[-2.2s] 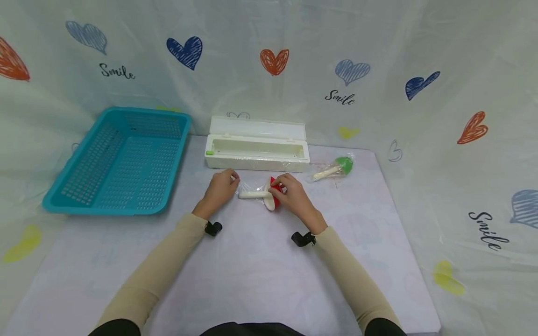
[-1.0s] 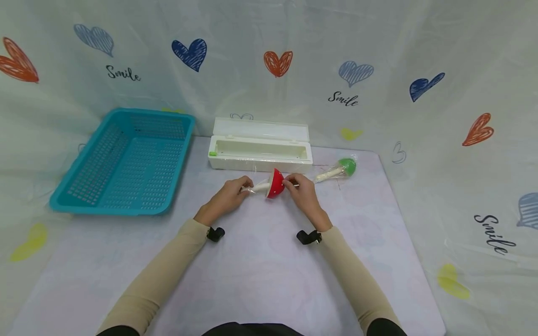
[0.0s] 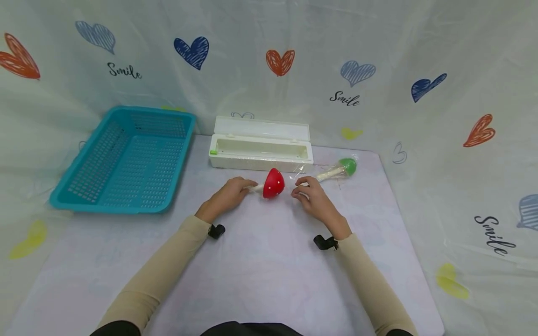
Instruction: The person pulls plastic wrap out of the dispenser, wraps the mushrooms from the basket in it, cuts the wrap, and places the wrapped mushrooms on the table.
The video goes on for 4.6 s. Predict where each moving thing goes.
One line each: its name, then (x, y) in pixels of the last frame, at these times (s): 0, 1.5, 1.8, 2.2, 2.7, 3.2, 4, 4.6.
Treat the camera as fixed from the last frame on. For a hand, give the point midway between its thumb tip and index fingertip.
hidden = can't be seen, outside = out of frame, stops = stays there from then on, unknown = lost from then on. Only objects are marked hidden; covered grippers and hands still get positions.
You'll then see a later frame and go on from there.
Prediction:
red-capped toy mushroom: (270, 185) (268, 179) (267, 177) (269, 171) (275, 159) (277, 147) (282, 131) (282, 153)
clear plastic wrap sheet: (262, 181) (260, 178) (256, 173) (259, 171) (265, 163) (265, 151) (268, 137) (267, 157)
left hand: (249, 189) (247, 187) (244, 185) (247, 175) (252, 164) (253, 149) (254, 134) (253, 156)
right hand: (291, 196) (276, 179) (271, 177) (272, 171) (277, 159) (279, 148) (283, 133) (282, 153)

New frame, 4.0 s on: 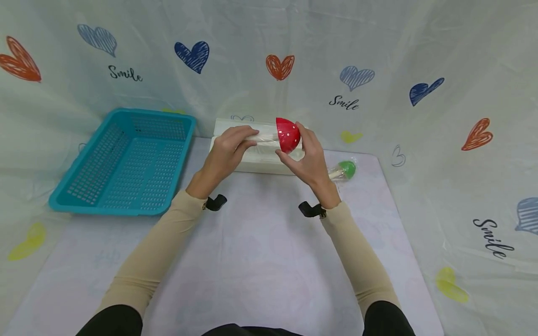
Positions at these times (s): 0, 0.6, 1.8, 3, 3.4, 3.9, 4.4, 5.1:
red-capped toy mushroom: (282, 136) (289, 159) (260, 179) (254, 183) (238, 181) stops
clear plastic wrap sheet: (268, 141) (270, 161) (252, 185) (245, 188) (236, 186) stops
left hand: (253, 137) (252, 159) (243, 192) (219, 172) (212, 159) (218, 151) (214, 154) (213, 153)
right hand: (283, 136) (282, 156) (258, 180) (256, 172) (244, 161) (226, 153) (212, 153) (209, 155)

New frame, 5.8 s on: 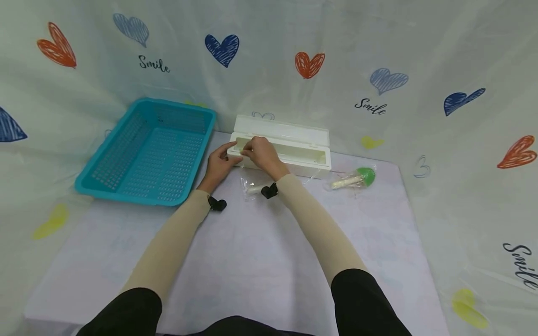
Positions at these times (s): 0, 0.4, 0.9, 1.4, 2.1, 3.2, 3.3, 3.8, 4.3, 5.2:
red-capped toy mushroom: (256, 189) (256, 189) (256, 189) (256, 189) (256, 189) (256, 189) (256, 189) (256, 189) (293, 188) (293, 201)
clear plastic wrap sheet: (253, 186) (253, 186) (253, 186) (253, 186) (253, 186) (253, 186) (253, 186) (253, 186) (277, 186) (278, 195)
small green slide cutter: (242, 152) (250, 153) (258, 155) (268, 156) (282, 158) (321, 164) (321, 163) (328, 165) stops
left hand: (234, 149) (235, 149) (234, 149) (235, 149) (235, 149) (235, 149) (235, 149) (235, 149) (254, 180) (255, 199)
right hand: (238, 152) (246, 154) (254, 155) (264, 157) (279, 159) (318, 164) (321, 164) (326, 164) (291, 173) (285, 187)

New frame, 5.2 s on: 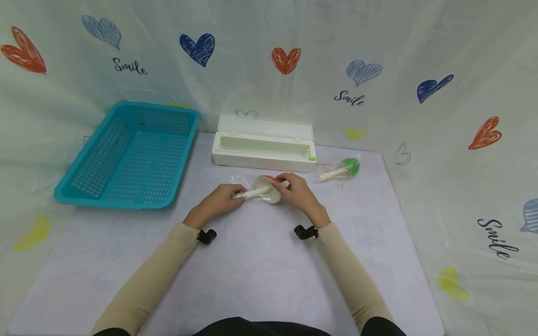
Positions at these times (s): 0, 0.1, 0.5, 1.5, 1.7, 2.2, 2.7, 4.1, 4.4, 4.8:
clear plastic wrap sheet: (254, 188) (252, 186) (253, 188) (255, 188) (256, 189) (253, 186) (254, 188) (257, 187) (260, 188) (266, 189)
right hand: (271, 183) (275, 182) (281, 186) (272, 182) (275, 186) (269, 182) (271, 180) (275, 183) (278, 185) (283, 187)

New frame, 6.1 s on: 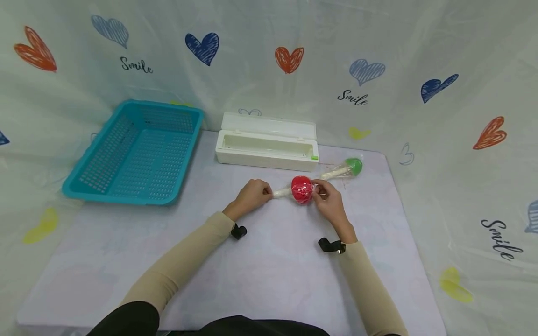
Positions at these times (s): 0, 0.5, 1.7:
red-capped toy mushroom: (298, 190) (313, 192) (353, 188)
clear plastic wrap sheet: (293, 191) (308, 193) (348, 189)
left hand: (270, 198) (286, 199) (324, 200)
right hand: (311, 189) (323, 190) (361, 187)

